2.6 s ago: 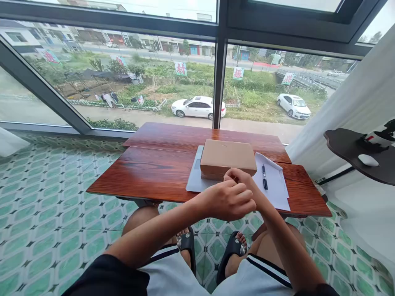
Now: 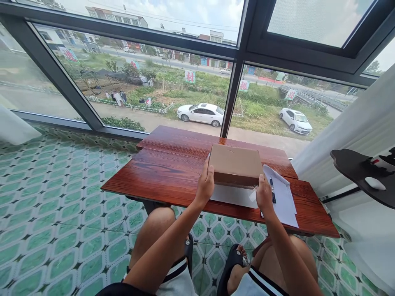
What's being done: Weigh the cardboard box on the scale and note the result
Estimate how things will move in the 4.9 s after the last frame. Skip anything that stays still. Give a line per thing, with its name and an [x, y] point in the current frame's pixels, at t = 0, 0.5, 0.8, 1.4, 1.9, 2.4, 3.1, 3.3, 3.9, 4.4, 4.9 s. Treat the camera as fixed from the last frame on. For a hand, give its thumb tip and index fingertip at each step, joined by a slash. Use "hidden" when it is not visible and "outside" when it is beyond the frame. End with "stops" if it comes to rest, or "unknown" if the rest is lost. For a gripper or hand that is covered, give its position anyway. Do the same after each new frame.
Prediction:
brown cardboard box: [235, 165] [214, 156] [202, 153] [179, 154] [176, 158] stops
black pen: [272, 191] [272, 191] [272, 191] [272, 191] [272, 191] [272, 191] [272, 191] [272, 191] [272, 191] [270, 190] [293, 176]
left hand: [210, 165]/[210, 156] [186, 159]/[187, 149] [172, 158]/[172, 147] [148, 157]/[150, 147] [146, 159]/[148, 149] [145, 162]/[146, 153] [158, 158]/[149, 141] [185, 162]/[185, 143] [265, 215]/[278, 213] [287, 237]/[294, 238] [283, 232]/[292, 230]
right hand: [262, 175]/[253, 175] [241, 166]/[234, 162] [228, 162]/[223, 158] [204, 160]/[200, 155] [199, 163]/[195, 160] [195, 163]/[192, 167] [213, 162]/[213, 158] [236, 164]/[233, 162] [273, 179]/[277, 182] [269, 184]/[269, 184] [285, 176]/[281, 172]

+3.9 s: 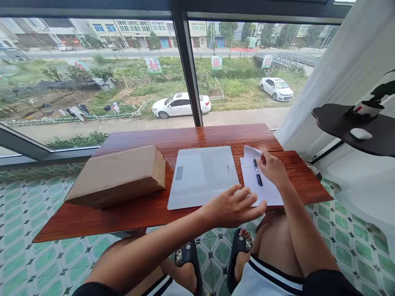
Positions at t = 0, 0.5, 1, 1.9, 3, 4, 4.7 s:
black pen: [257, 172] [256, 172] [276, 152] [280, 159] [277, 160] [278, 158] [284, 159]
left hand: [250, 210]/[263, 203] [281, 221]/[288, 219] [276, 215]/[286, 210] [278, 215]/[286, 207] stops
right hand: [257, 160]/[262, 161] [254, 166]/[255, 165] [269, 154]/[264, 149] [260, 158]/[265, 165] [259, 158]/[264, 165] [261, 159]/[265, 165] [269, 152]/[270, 159]

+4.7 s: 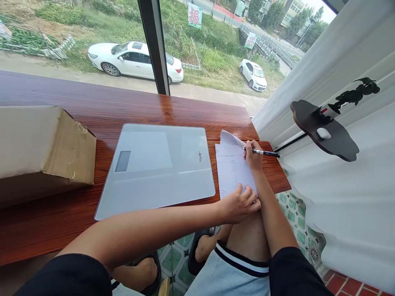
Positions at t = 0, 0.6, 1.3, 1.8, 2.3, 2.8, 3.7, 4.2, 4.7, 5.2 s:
brown cardboard box: [39, 152] [39, 152] [39, 152] [39, 152] [39, 152] [39, 152] [39, 152] outside outside outside
black pen: [262, 152] [241, 161] [236, 163] stops
right hand: [247, 142]/[247, 150] [241, 149]/[234, 147] [243, 146]/[239, 148] [243, 145]/[239, 147] [243, 145]/[240, 146] [242, 146]/[242, 146] [151, 140]/[150, 133] [54, 152]/[101, 134] [45, 157]/[77, 136] [41, 157]/[67, 136]

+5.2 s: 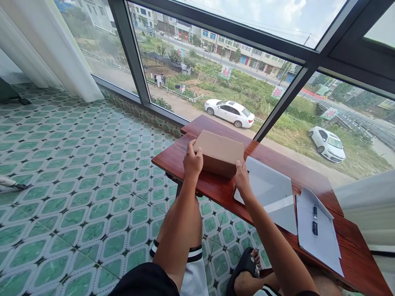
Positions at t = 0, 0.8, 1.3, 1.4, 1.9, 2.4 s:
brown cardboard box: [219, 154] [240, 153] [268, 167] [274, 169] [284, 181] [283, 183]
left hand: [199, 148]/[196, 140] [217, 150]/[216, 139] [246, 160]/[244, 148] [251, 162]/[249, 151] [263, 173]/[261, 162] [262, 175]/[259, 165]
right hand: [239, 161]/[238, 154] [265, 165]/[261, 158] [296, 182]/[288, 172] [302, 185]/[294, 175] [314, 197]/[303, 187] [312, 200]/[303, 189]

